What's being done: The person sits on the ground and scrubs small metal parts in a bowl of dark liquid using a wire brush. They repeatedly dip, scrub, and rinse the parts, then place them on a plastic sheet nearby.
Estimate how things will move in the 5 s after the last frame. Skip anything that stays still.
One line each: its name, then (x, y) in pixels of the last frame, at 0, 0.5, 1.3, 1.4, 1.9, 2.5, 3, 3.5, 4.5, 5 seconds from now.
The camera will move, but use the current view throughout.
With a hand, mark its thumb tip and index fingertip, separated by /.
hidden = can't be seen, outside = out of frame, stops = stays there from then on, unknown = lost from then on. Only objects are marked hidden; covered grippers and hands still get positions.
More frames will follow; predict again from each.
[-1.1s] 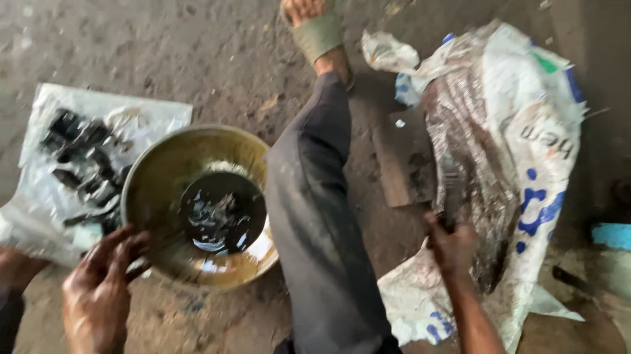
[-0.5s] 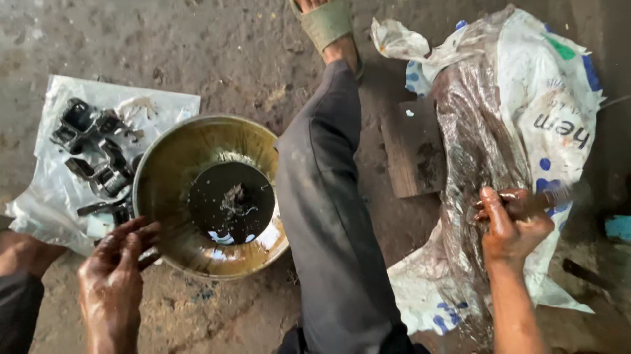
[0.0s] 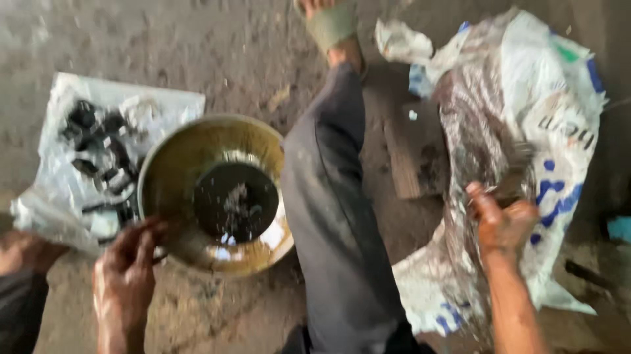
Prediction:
threaded metal pin: (512, 179) (492, 193) (470, 176) (446, 178) (268, 216) (207, 238) (250, 221) (260, 224) stops
steel wool scrubber: (237, 200) (237, 200) (237, 200) (237, 200) (237, 200) (237, 200) (251, 200) (241, 203) (240, 195) (233, 194)
left hand: (144, 233)/(152, 221) (149, 235)/(157, 220) (156, 228)/(173, 213) (152, 226)/(173, 211) (206, 255)/(233, 228) (192, 234)/(222, 233) (260, 230)/(246, 229) (271, 238)/(259, 233) (272, 236)/(266, 235) (279, 235)/(271, 229)
right hand: (467, 198)/(473, 215) (459, 203)/(474, 233) (468, 233)/(458, 238) (459, 250)/(452, 257) (277, 281)/(276, 278) (264, 227)/(255, 204) (273, 189)/(269, 189) (250, 210)/(250, 197) (252, 203)/(256, 208) (246, 200)/(248, 196)

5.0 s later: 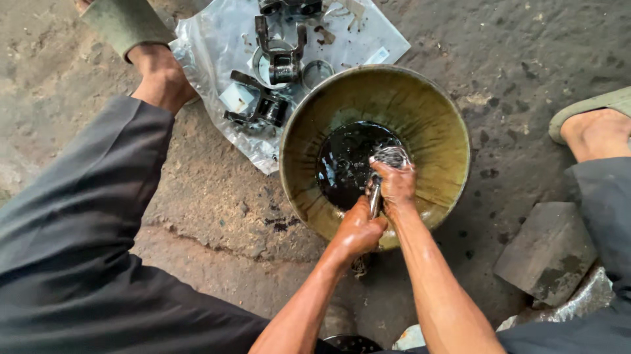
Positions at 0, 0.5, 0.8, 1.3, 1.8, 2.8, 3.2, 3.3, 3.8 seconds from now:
threaded metal pin: (375, 198) (379, 195) (357, 187) (375, 183) (383, 177) (381, 172) (373, 152) (379, 128) (283, 16)
steel wool scrubber: (389, 158) (395, 161) (408, 167) (403, 184) (384, 195) (408, 194) (400, 170) (390, 169) (365, 179)
left hand: (383, 221)/(376, 208) (383, 222)/(381, 214) (371, 208)/(365, 201) (379, 207)/(367, 185) (385, 200)/(384, 186) (370, 170)/(388, 178) (370, 164)/(363, 148) (366, 151)/(360, 132) (276, 30)/(273, 16)
right hand: (374, 163)/(377, 161) (404, 150)/(397, 147) (424, 136)/(405, 146) (406, 145)/(398, 161) (398, 140)/(400, 174) (406, 185)/(407, 171) (387, 175)/(397, 159) (379, 177)/(387, 158) (360, 195)/(366, 170)

